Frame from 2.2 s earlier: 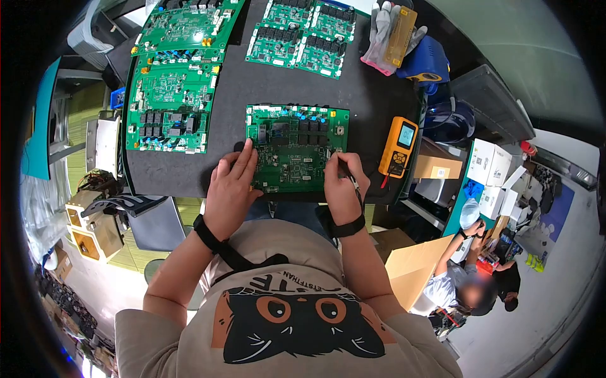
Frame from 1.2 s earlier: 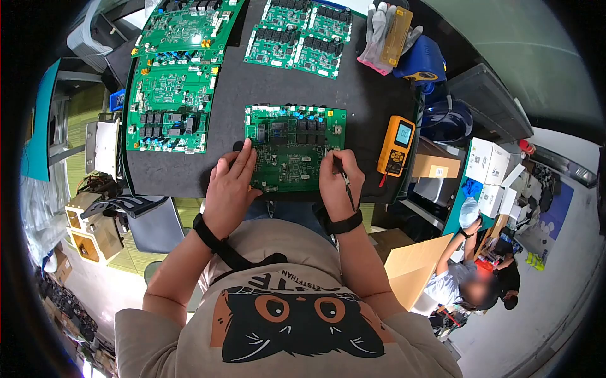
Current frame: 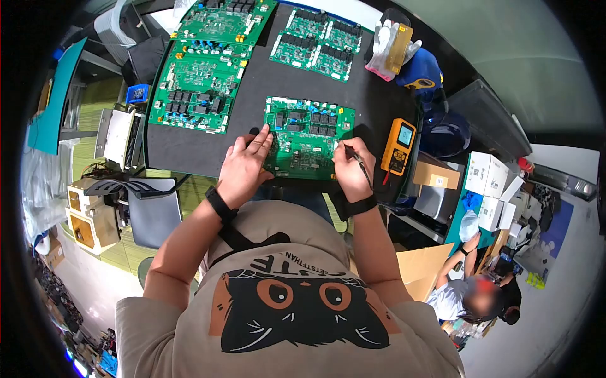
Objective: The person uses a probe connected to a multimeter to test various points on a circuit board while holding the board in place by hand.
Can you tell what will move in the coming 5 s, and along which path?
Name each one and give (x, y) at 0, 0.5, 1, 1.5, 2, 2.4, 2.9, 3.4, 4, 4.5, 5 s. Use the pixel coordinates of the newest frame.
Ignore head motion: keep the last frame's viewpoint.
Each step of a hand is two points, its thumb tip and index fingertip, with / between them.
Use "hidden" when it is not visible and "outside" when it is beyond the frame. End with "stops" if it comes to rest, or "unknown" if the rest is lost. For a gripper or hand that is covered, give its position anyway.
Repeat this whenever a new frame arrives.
right hand: (339, 144)/(341, 146) (342, 162)/(343, 155) (344, 159)/(343, 152) (342, 155)/(341, 150) (342, 153)/(340, 149) (343, 153)/(339, 149) (344, 152)/(340, 149) (343, 151)/(339, 149) (343, 150)/(339, 147) (344, 151)/(339, 147) (340, 145)/(340, 141)

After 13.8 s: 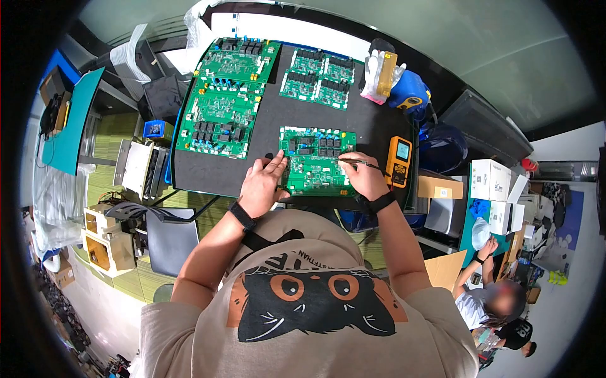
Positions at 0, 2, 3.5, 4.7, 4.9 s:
black multimeter test probe: (356, 162) (349, 175) (352, 156) (352, 160) (353, 164)

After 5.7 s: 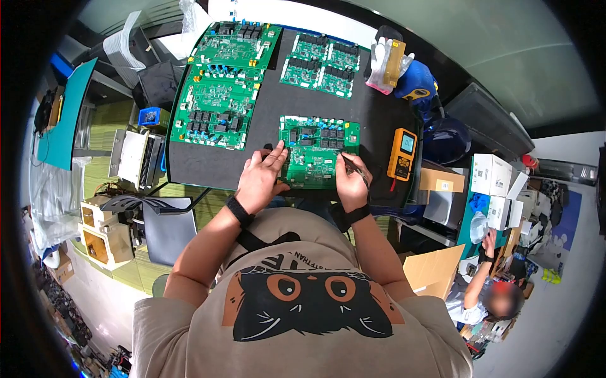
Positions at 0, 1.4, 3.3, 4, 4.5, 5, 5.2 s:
black multimeter test probe: (351, 164) (349, 166) (348, 166) (347, 159) (347, 144) (346, 142) (348, 152)

